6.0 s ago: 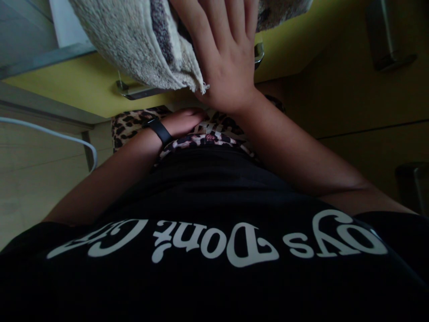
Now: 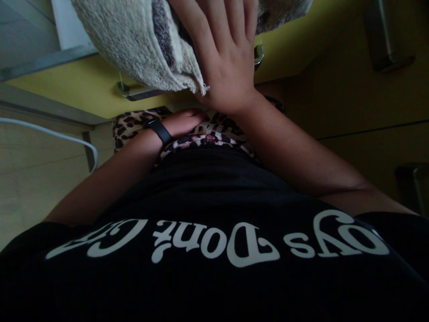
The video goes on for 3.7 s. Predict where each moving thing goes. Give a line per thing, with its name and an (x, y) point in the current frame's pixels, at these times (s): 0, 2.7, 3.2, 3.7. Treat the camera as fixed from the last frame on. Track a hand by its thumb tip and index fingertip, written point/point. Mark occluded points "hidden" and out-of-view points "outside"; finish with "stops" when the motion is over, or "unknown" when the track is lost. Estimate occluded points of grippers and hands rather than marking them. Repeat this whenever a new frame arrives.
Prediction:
right hand: (222, 68)/outside (222, 69)/outside (214, 58)/outside (226, 66)/outside

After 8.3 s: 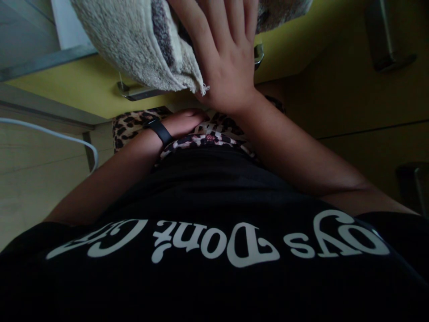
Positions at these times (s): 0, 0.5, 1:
right hand: (221, 54)/outside (195, 51)/outside (214, 66)/outside

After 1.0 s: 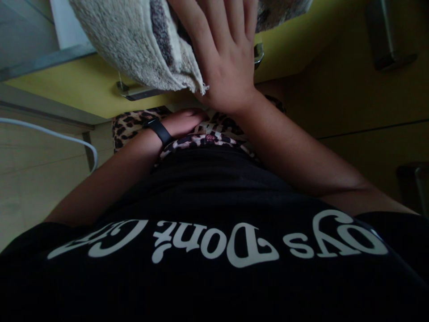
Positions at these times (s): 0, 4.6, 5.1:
right hand: (214, 65)/outside (200, 60)/outside (222, 65)/outside

